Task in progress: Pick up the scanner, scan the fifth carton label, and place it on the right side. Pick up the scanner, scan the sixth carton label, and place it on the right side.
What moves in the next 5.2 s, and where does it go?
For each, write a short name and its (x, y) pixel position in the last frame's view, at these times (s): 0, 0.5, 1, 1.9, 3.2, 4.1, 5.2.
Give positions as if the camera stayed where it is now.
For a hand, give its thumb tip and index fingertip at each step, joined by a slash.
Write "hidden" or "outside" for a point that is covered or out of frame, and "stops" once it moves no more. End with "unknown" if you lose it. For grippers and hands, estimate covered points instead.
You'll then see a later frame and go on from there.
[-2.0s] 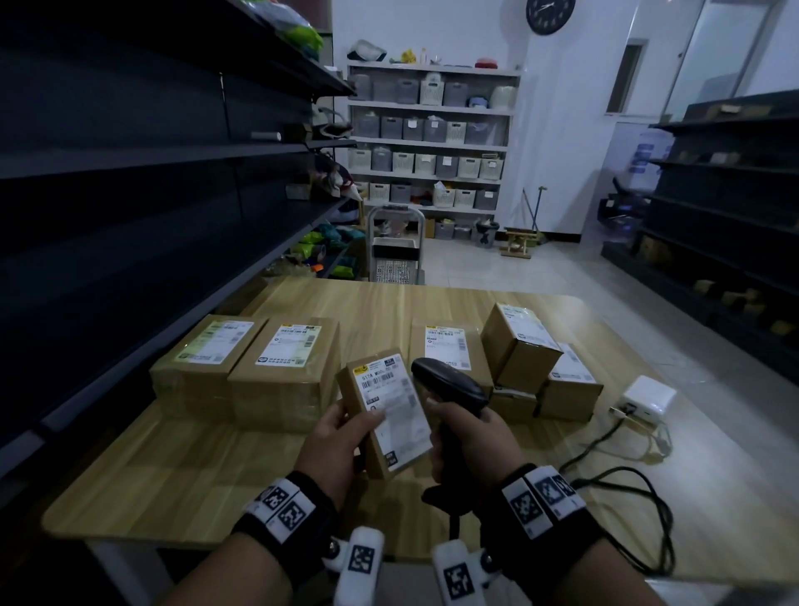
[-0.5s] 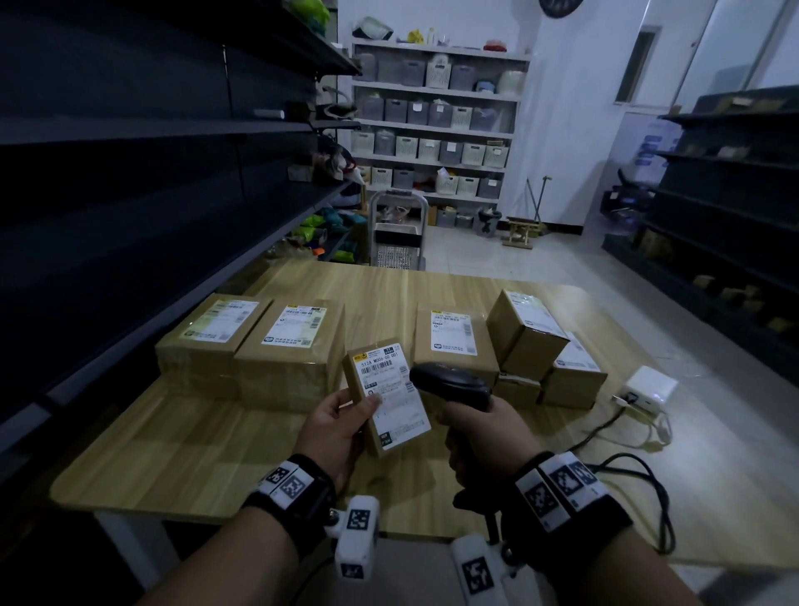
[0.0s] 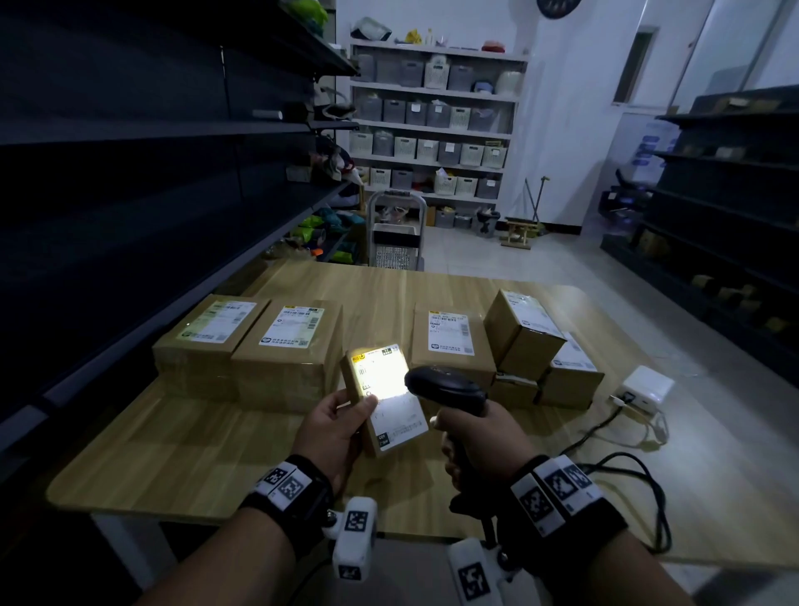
black barcode scanner: (458, 429) (460, 429) (461, 428) (474, 423) (537, 430) (540, 431) (390, 397)
small flat labelled carton: (385, 400) (385, 401) (385, 400) (385, 397) (396, 380) (472, 321) (473, 320)
left hand: (371, 401)/(366, 393) (371, 403)/(365, 393) (375, 402)/(365, 392) (375, 404)/(362, 384) (382, 378)/(371, 369) (463, 289)/(443, 318) (271, 352)/(276, 350)
right hand: (433, 426)/(438, 425) (433, 424)/(435, 424) (433, 423)/(434, 423) (448, 419)/(449, 420) (516, 404)/(528, 427) (533, 403)/(520, 407) (370, 383)/(360, 371)

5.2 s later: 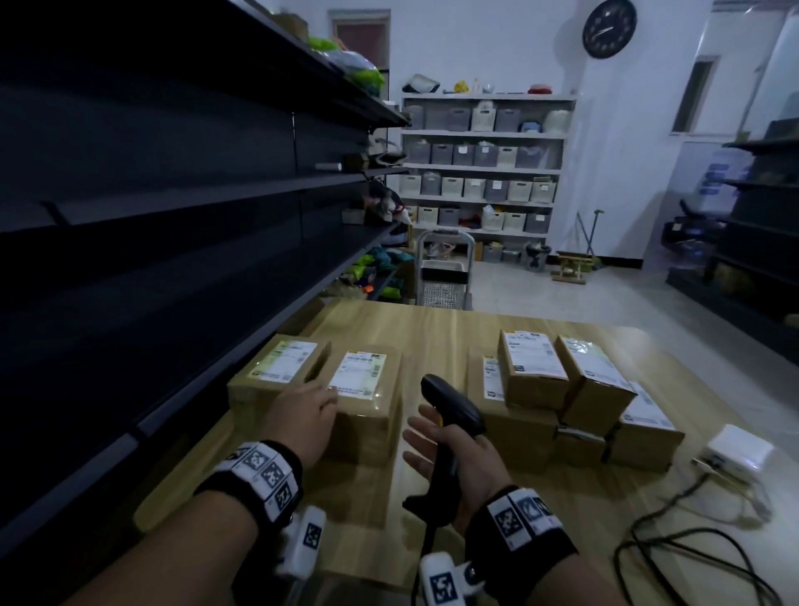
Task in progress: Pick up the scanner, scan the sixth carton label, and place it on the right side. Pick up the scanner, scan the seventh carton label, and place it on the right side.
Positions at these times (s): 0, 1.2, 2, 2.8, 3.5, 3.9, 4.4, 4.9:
black barcode scanner: (447, 447) (471, 435) (456, 432) (461, 440) (498, 457) (498, 458) (481, 453) (426, 452)
large labelled carton: (357, 400) (388, 400) (383, 399) (383, 399) (408, 405) (423, 393) stops
taped carton with green-tinted label: (278, 380) (278, 380) (278, 380) (278, 380) (278, 380) (278, 380) (278, 380) (296, 387)
left hand: (331, 395)/(336, 392) (391, 449)/(327, 388) (391, 453)/(341, 396) (392, 452)/(340, 396) (404, 419)/(377, 416) (416, 380)/(392, 397) (390, 363)/(375, 362) (313, 379)/(304, 379)
right hand: (427, 432)/(417, 418) (449, 424)/(443, 414) (435, 433)/(444, 438) (440, 446)/(451, 446) (474, 435)/(471, 436) (479, 439)/(474, 435) (461, 436)/(456, 432) (403, 434)/(399, 437)

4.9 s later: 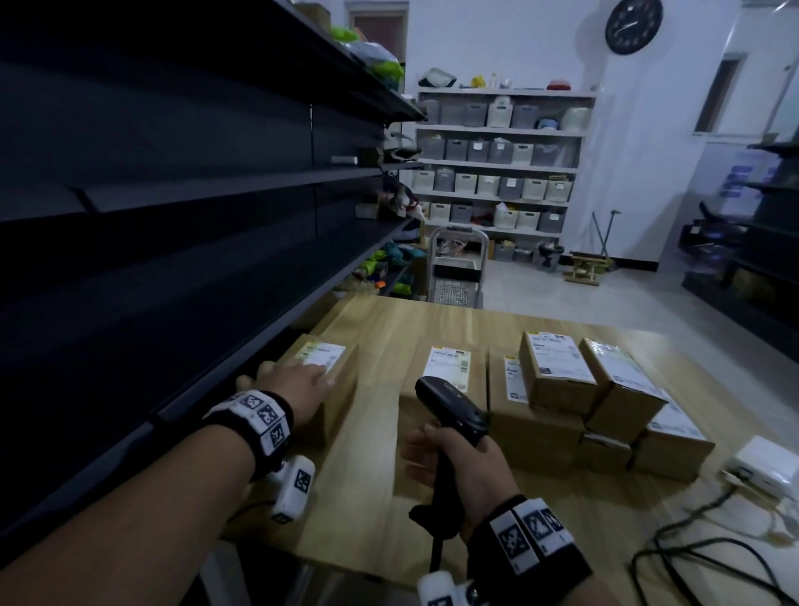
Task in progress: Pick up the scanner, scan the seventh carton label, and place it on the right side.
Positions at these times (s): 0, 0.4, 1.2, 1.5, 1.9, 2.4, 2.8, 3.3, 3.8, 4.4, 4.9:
black barcode scanner: (447, 452) (420, 455) (416, 451) (433, 443) (429, 442) (430, 441) (431, 450) (432, 453) (435, 452) stops
taped carton with green-tinted label: (315, 381) (332, 415) (348, 403) stops
left hand: (332, 374)/(322, 374) (335, 410)/(301, 375) (337, 427)/(302, 394) (346, 435)/(289, 392) (352, 440)/(296, 394) (355, 437)/(309, 400) stops
right hand: (424, 434)/(419, 436) (394, 434)/(397, 427) (388, 431)/(386, 433) (400, 431)/(400, 434) (395, 435)/(405, 445) (398, 440)/(406, 447) (399, 447)/(409, 459) (396, 450)/(403, 461) (405, 441)/(403, 431) (406, 453)/(415, 462) (410, 452)/(416, 461)

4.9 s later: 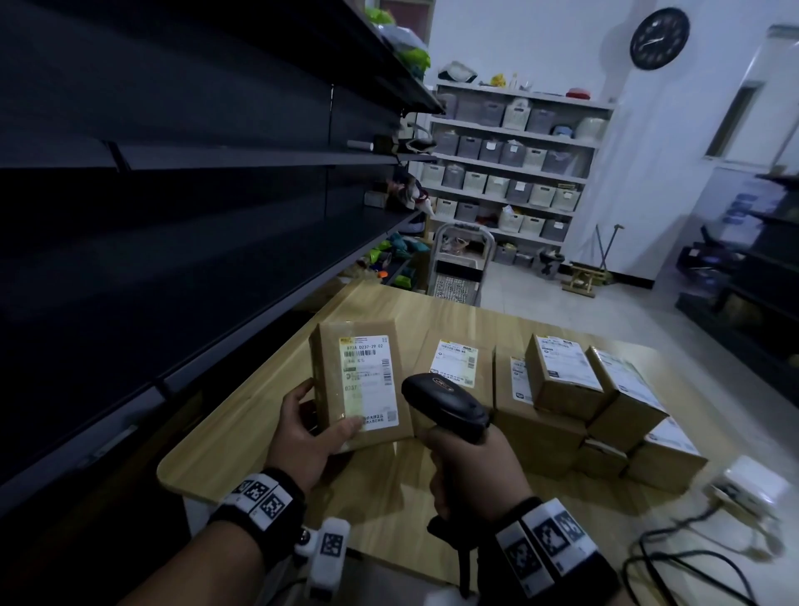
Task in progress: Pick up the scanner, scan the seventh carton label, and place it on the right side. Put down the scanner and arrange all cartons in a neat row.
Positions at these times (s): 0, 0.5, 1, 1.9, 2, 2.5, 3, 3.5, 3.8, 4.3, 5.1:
black barcode scanner: (451, 445) (503, 442) (579, 416) (704, 490) (742, 511) outside outside outside (790, 598) stops
taped carton with green-tinted label: (362, 385) (367, 337) (500, 323) (510, 353) (510, 353) (510, 353) (510, 353) (510, 353) (510, 353) (510, 353) (459, 318)
left hand: (361, 421)/(318, 381) (352, 358)/(334, 347) (492, 311)/(476, 331) (571, 411)/(561, 396) (606, 468)/(595, 447) (651, 534)/(652, 536) (651, 546)/(641, 544) (633, 532)/(621, 532) (648, 454)/(640, 460) (488, 329)/(464, 311) (428, 333)/(434, 319)
right hand: (423, 439)/(428, 448) (482, 424)/(475, 415) (563, 391)/(559, 376) (690, 454)/(681, 465) (733, 471)/(718, 480) outside outside outside outside (650, 340)/(601, 357) (540, 315)/(482, 327)

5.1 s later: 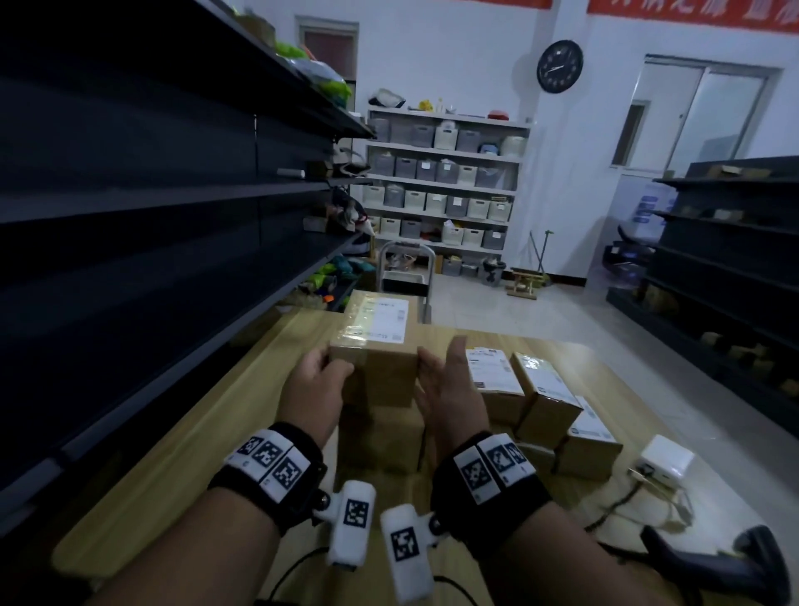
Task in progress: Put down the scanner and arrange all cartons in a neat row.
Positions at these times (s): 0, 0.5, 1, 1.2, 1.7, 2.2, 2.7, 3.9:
large labelled carton: (381, 435) (381, 435) (381, 435) (381, 435) (381, 435) (384, 402) (363, 412) (315, 400)
taped carton with green-tinted label: (378, 342) (235, 409) (242, 391) stops
left hand: (347, 362)/(353, 346) (207, 400)/(205, 412) (212, 400)/(207, 401) (211, 388)/(185, 379) (347, 409)/(327, 402) (354, 406)/(351, 413) (322, 406)/(310, 396) (247, 392)/(233, 375)
right hand: (446, 334)/(402, 349) (294, 383)/(253, 421) (280, 376)/(269, 407) (314, 379)/(284, 400) (453, 414)/(420, 424) (454, 410)/(427, 424) (387, 421)/(404, 405) (317, 409)/(348, 390)

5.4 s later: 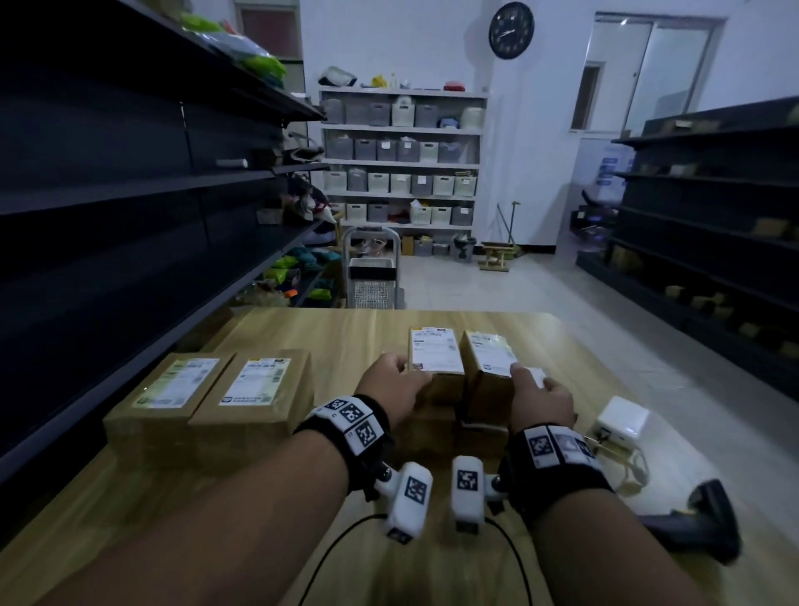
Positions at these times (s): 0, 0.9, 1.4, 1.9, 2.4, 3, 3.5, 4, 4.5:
small flat labelled carton: (436, 364) (307, 311) (134, 339) (148, 377) (138, 377) stops
small tall labelled carton: (489, 374) (374, 317) (206, 346) (208, 364) stops
large labelled carton: (428, 425) (428, 425) (428, 425) (428, 425) (428, 425) (428, 425) (396, 408) (346, 415) (338, 406)
left hand: (428, 368)/(418, 362) (292, 313)/(279, 308) (92, 329)/(98, 340) (121, 371)/(118, 377) (135, 370)/(103, 367) (348, 400)/(340, 399) (359, 408)/(368, 418) (317, 421)/(308, 417) (281, 459)/(295, 398)
right hand: (523, 359)/(548, 372) (394, 322)/(404, 317) (218, 349)/(236, 340) (212, 375)/(238, 355) (242, 373)/(271, 357) (456, 401)/(458, 396) (437, 425)/(441, 413) (389, 428)/(397, 412) (371, 425)/(385, 400)

